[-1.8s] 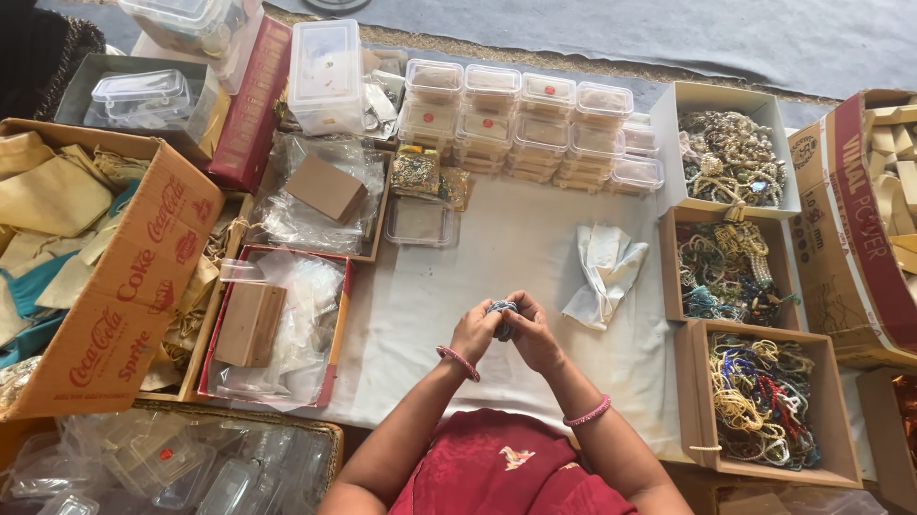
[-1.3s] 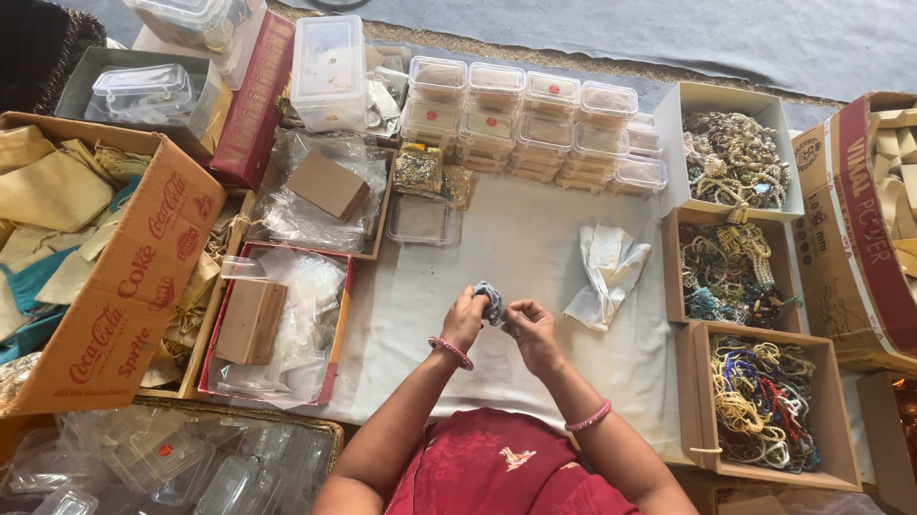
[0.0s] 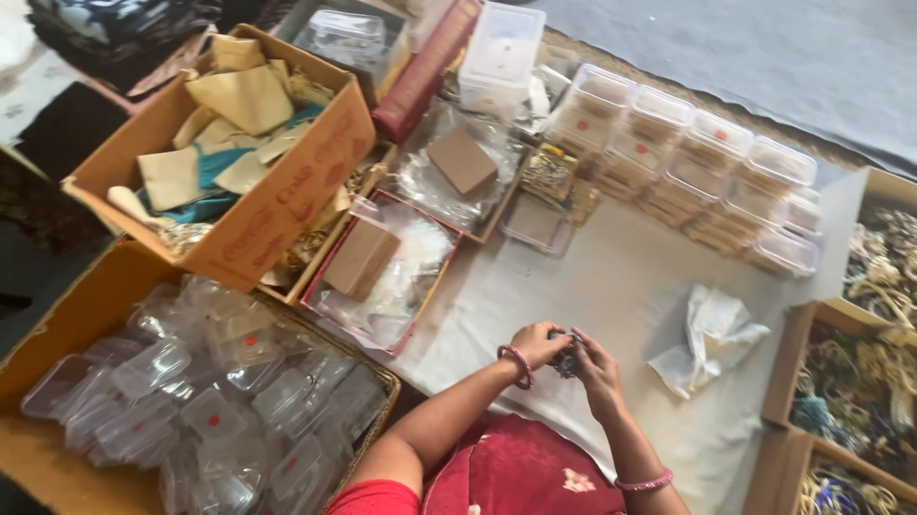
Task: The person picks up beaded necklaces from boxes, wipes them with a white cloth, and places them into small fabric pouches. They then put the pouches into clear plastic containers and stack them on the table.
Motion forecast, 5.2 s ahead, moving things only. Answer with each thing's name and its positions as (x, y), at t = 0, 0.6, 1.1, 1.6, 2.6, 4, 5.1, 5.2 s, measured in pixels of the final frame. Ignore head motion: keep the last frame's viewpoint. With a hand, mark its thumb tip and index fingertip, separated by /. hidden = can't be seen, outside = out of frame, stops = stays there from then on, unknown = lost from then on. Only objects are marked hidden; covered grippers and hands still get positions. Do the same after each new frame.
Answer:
blue beaded necklace: (565, 358) (595, 355) (635, 359) (630, 358) (624, 373) (616, 371) (585, 370) (587, 376)
small clear plastic bag: hidden hidden hidden hidden (380, 262) (393, 268) (563, 345) (569, 349)
left hand: (568, 338)/(561, 333) (585, 379)/(591, 367) (353, 275)/(352, 271) (331, 288)/(328, 289) (371, 259)/(369, 261) (385, 262)/(381, 269) (569, 347)/(566, 332) (578, 349)/(573, 328)
right hand: (574, 347)/(571, 329) (603, 337)/(591, 328) (650, 342)/(636, 336) (644, 341)/(633, 336) (641, 358)/(631, 353) (633, 357)/(623, 352) (594, 350)/(587, 343) (601, 351)/(587, 348)

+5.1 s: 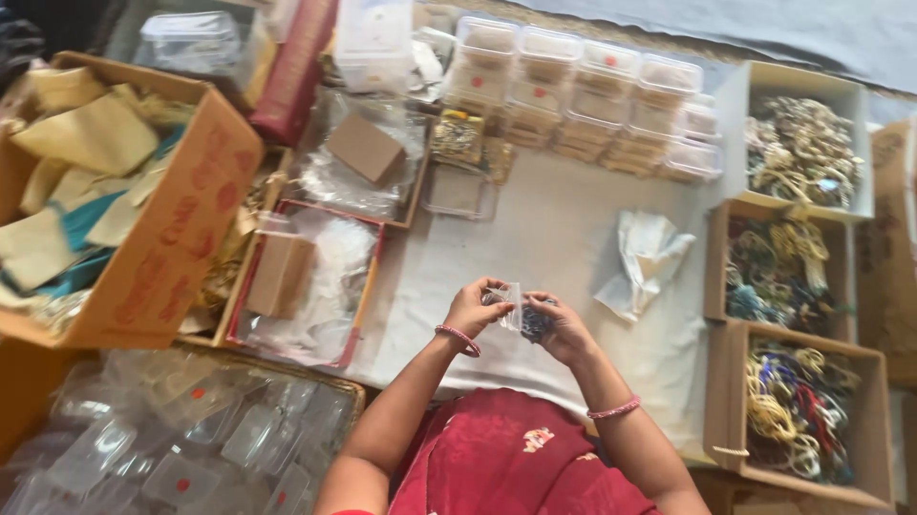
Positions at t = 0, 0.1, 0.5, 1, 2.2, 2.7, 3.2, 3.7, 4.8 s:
blue beaded necklace: (534, 320) (537, 325) (535, 328) (531, 330) (534, 324) (527, 313) (518, 311) (520, 309) (509, 303)
small clear plastic bag: (506, 303) (514, 306) (530, 299) (525, 303) (517, 326) (512, 318) (512, 316) (513, 313) (509, 306)
left hand: (512, 304)/(506, 290) (521, 303)/(513, 284) (512, 299)/(518, 264) (517, 303)/(518, 293) (514, 326)/(513, 302) (526, 323)/(520, 302) (532, 316)/(520, 295) (531, 314)/(521, 287) (531, 312)/(509, 263)
right hand: (538, 299)/(531, 294) (544, 299)/(531, 299) (536, 308)/(532, 306) (528, 307)/(526, 312) (523, 316)/(531, 316) (515, 315)/(520, 303) (517, 319)/(512, 297) (519, 316)/(518, 299) (508, 324)/(518, 306)

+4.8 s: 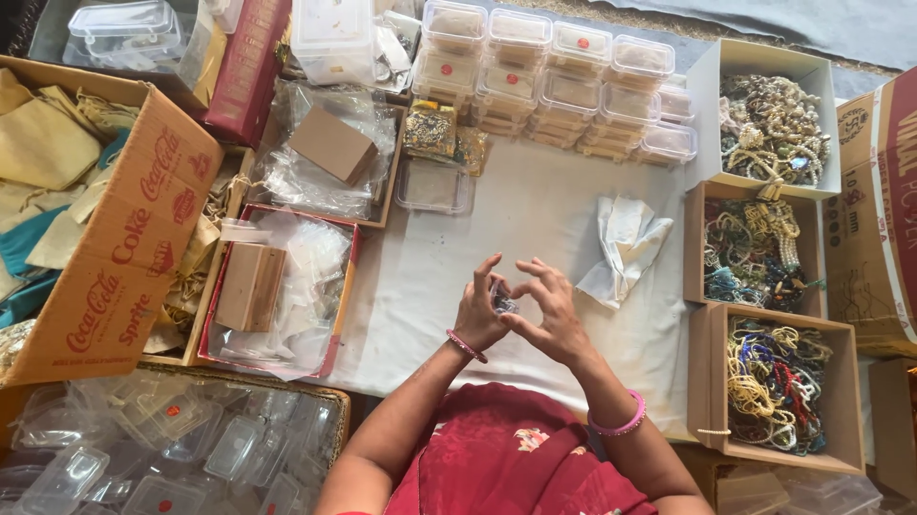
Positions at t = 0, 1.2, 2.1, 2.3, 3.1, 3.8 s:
blue beaded necklace: (500, 298) (500, 307) (527, 319) (528, 314) (535, 290) (531, 297)
small clear plastic bag: (500, 300) (503, 304) (533, 316) (533, 309) (538, 281) (534, 289)
left hand: (521, 305)/(498, 256) (517, 329)/(519, 298) (544, 336)/(533, 311) (544, 331)/(525, 295) (230, 277)/(195, 287) (199, 273)/(195, 280)
right hand: (500, 321)/(509, 301) (522, 315)/(516, 306) (556, 302)/(548, 281) (547, 318)/(524, 291) (544, 272)/(537, 271) (542, 283)/(533, 278)

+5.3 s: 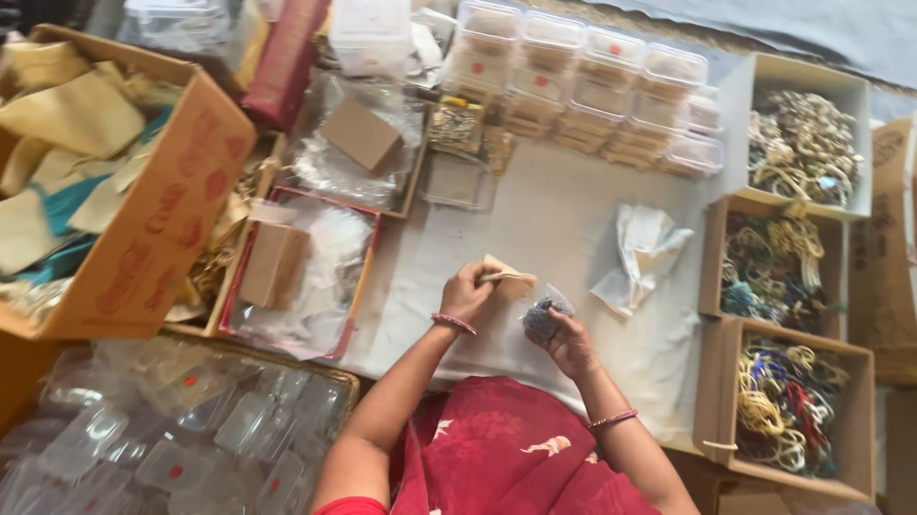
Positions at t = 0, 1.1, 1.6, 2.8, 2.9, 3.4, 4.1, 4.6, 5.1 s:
beige fabric pouch: (509, 278) (517, 267) (517, 259) (514, 258) stops
left hand: (498, 283)/(501, 273) (519, 301)/(517, 297) (512, 299)/(519, 291) (496, 298)/(496, 281) (494, 297)/(495, 282) (499, 294)/(498, 282) (495, 288)/(497, 272) (480, 294)/(483, 285) (496, 277)/(503, 270)
right hand: (554, 312)/(545, 302) (553, 323)/(551, 311) (550, 308)/(556, 304) (522, 292)/(522, 283) (520, 289)/(523, 286) (499, 284)/(517, 262) (518, 260)/(512, 248) (547, 302)/(539, 294) (521, 285)/(520, 280)

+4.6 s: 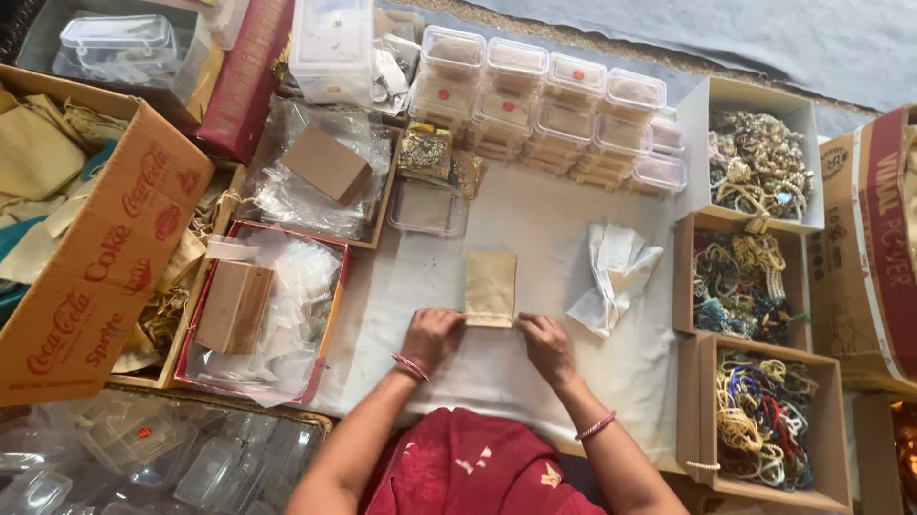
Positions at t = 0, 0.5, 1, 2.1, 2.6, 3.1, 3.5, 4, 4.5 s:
beige fabric pouch: (490, 289) (491, 282) (492, 292) (496, 326) (491, 344) (494, 346) (493, 338) (493, 332) (487, 330)
left hand: (460, 327)/(462, 318) (475, 308)/(481, 301) (477, 329)/(486, 319) (482, 321)/(485, 312) (495, 340)/(487, 335) (493, 336)/(482, 321) (487, 325)/(485, 321) (486, 326)/(485, 321) (475, 318)/(482, 324)
right hand: (527, 331)/(518, 323) (500, 315)/(499, 310) (507, 323)/(499, 319) (504, 324)/(509, 315) (500, 342)/(510, 339) (504, 331)/(506, 316) (512, 336)/(510, 305) (501, 319)/(517, 316) (494, 346)/(488, 315)

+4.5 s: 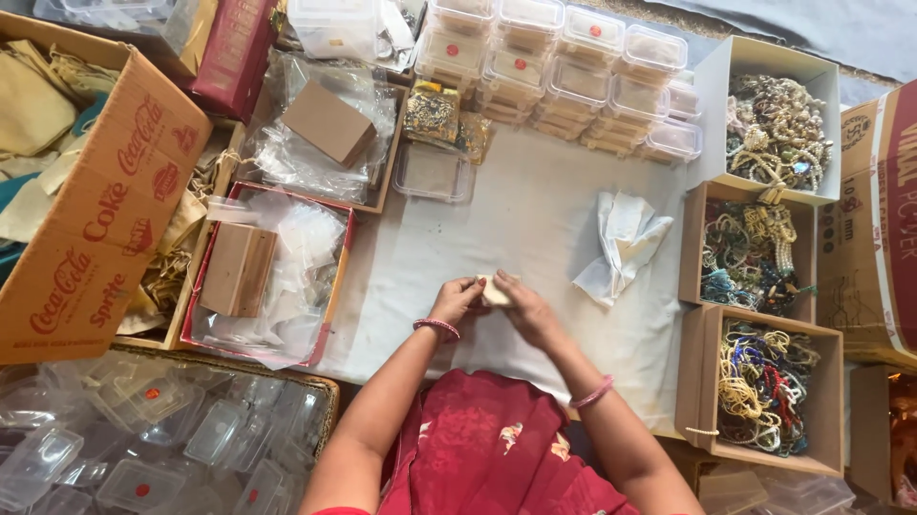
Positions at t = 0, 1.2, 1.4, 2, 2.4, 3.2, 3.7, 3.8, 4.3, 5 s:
beige fabric pouch: (494, 292) (509, 282) (511, 278) (510, 292) (504, 294) (486, 297) (515, 259) (514, 259) (521, 265) (553, 272)
clear plastic container: hidden hidden hidden hidden hidden hidden hidden hidden (187, 392) (479, 237)
left hand: (482, 280)/(489, 286) (484, 315)/(488, 300) (482, 316)/(492, 309) (491, 277)/(504, 266) (491, 279)/(498, 267) (471, 294)/(471, 284) (281, 384)/(254, 378) (321, 393)/(280, 375) (208, 400)/(197, 411) (491, 254)/(442, 241)
right hand: (501, 308)/(496, 276) (519, 310)/(522, 308) (511, 321)/(508, 314) (525, 287)/(518, 277) (516, 289)/(517, 274) (488, 312)/(497, 292) (524, 248)/(526, 254) (524, 249)/(525, 254) (533, 255)/(531, 258) (568, 270)/(569, 273)

